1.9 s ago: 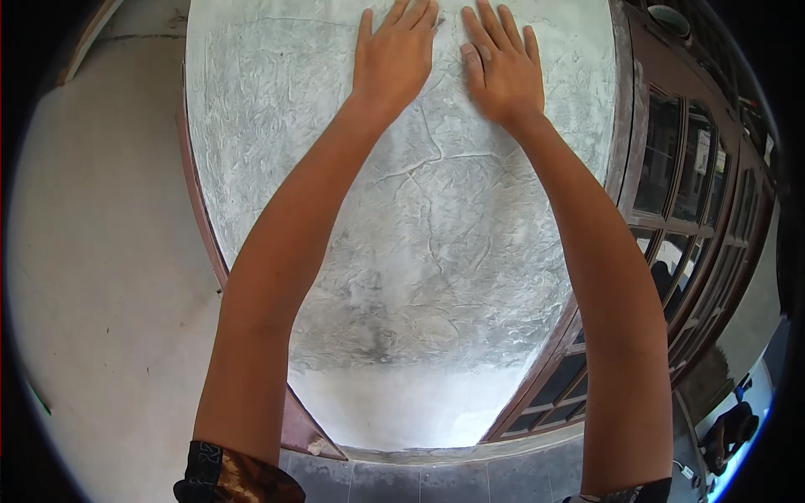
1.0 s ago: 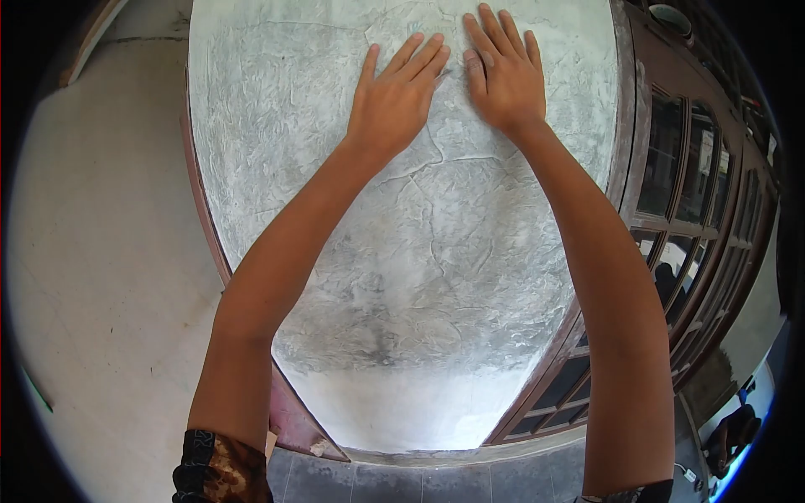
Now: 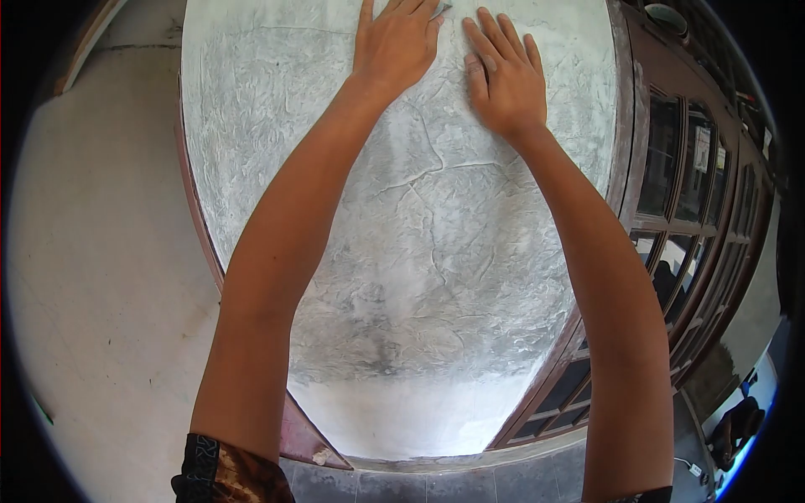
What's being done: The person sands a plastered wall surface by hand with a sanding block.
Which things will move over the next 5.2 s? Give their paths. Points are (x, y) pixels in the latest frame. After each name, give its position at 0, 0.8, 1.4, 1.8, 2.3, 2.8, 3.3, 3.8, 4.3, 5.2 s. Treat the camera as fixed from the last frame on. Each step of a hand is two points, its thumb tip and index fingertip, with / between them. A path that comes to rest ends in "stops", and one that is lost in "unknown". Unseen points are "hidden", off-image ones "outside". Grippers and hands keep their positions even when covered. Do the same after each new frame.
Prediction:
gray sandpaper piece: (435, 8) (441, 6) (431, 80) (438, 71) (440, 37) (431, 15) (433, 60) (435, 67) (436, 8) (440, 19)
left hand: (430, 17)/outside (438, 24)/(439, 3) (435, 81)/(447, 50) (442, 73)/(449, 44) (438, 48)/(442, 22) (432, 23)/(433, 3) (433, 74)/(444, 43) (430, 73)/(442, 42) (432, 33)/(436, 8) (436, 36)/(433, 14)

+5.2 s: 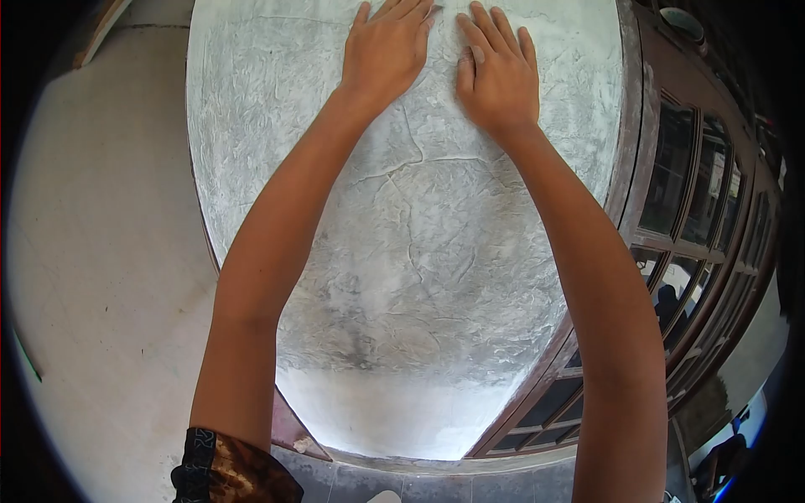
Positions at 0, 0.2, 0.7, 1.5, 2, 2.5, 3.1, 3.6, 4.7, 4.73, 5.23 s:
gray sandpaper piece: (429, 9) (430, 15) outside (429, 10) (431, 20) (433, 63) (431, 43) (428, 26) hidden hidden (426, 34)
left hand: (423, 25)/(423, 5) (423, 22)/(423, 7) (425, 12)/outside (419, 8)/outside (430, 37)/(435, 15) (430, 65)/(440, 38) (418, 1)/outside (432, 62)/(439, 32) outside outside (425, 47)/(432, 20)

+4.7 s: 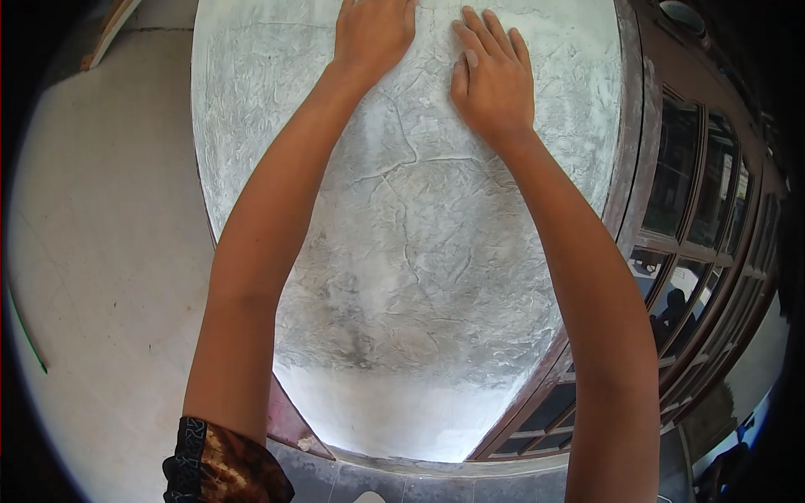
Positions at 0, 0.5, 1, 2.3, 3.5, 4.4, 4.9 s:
gray sandpaper piece: hidden (417, 35) (420, 37) (426, 19) (420, 6) (425, 4) (410, 63)
left hand: outside (417, 48)/(423, 21) (413, 53)/(422, 25) (424, 28)/(432, 4) (382, 18)/outside (378, 18)/outside (382, 23)/outside

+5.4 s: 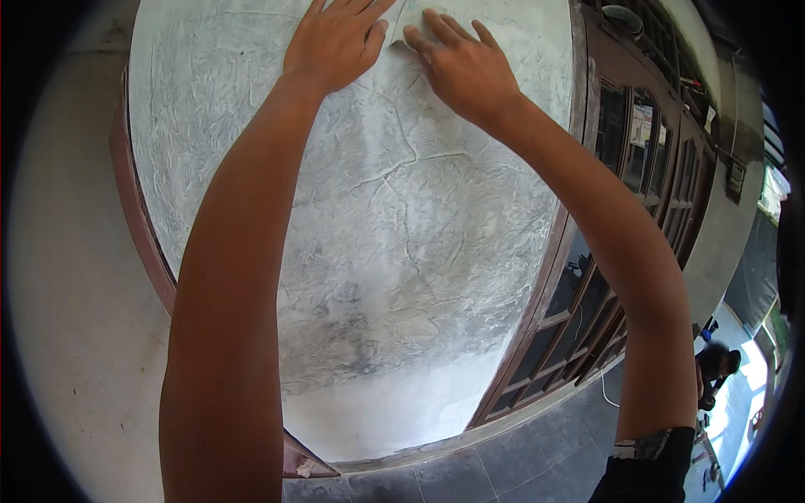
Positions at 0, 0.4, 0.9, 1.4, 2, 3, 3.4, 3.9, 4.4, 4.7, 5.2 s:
gray sandpaper piece: (414, 29) (412, 19) (404, 1) (422, 29) (420, 11) (402, 60) (406, 62) (421, 6) (415, 10) (417, 11) (421, 12)
right hand: (433, 53)/(422, 33) (425, 45)/(413, 21) (419, 11)/outside (426, 59)/(414, 33) (440, 34)/(426, 11) (413, 81)/(401, 60) (416, 85)/(404, 65) (434, 33)/(422, 9) (421, 29)/(417, 16) (439, 5)/outside (428, 41)/(417, 15)

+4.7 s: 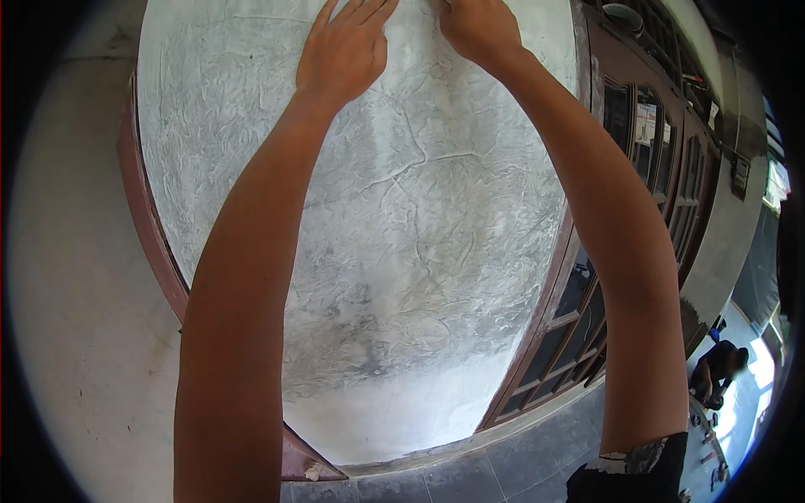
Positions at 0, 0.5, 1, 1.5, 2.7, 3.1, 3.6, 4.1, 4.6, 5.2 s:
gray sandpaper piece: (422, 14) (426, 15) (436, 48) (426, 24) (427, 2) (427, 5) (418, 15) (409, 53) (427, 9) (402, 57)
right hand: (444, 8)/outside (434, 43)/(422, 18) (440, 78)/(432, 55) (435, 48)/(423, 21) (442, 23)/(430, 5) (442, 26)/(437, 8) (430, 42)/(423, 25) (424, 72)/(418, 55) (444, 30)/(438, 15) (414, 76)/(401, 55)

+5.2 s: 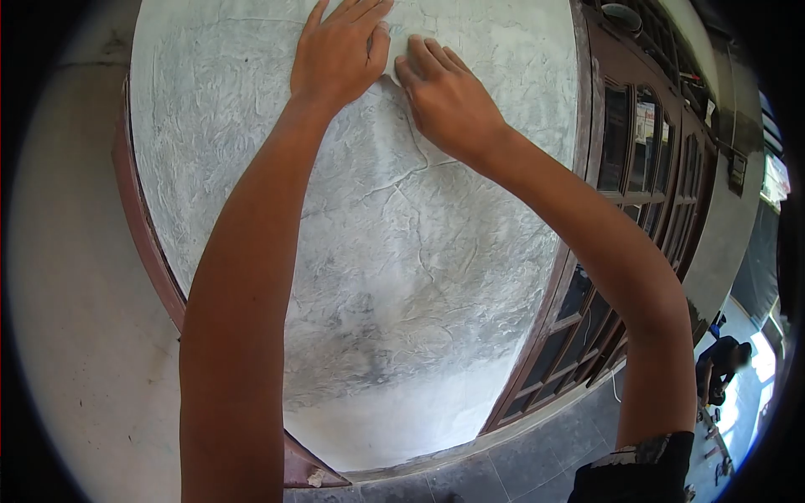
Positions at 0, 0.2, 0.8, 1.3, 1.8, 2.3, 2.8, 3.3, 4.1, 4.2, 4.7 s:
gray sandpaper piece: (402, 59) outside (404, 59) (430, 7) (415, 17) (408, 63) (420, 14) (415, 11) (427, 21) (435, 54) (428, 17)
right hand: (415, 79)/(402, 58) (451, 6)/outside (413, 82)/(398, 55) (448, 28)/(443, 15) (436, 47)/(426, 39) (430, 79)/(413, 57) (437, 39)/(427, 20) (433, 23)/(421, 8) (439, 45)/(428, 25) (451, 85)/(436, 64) (446, 44)/(430, 21)

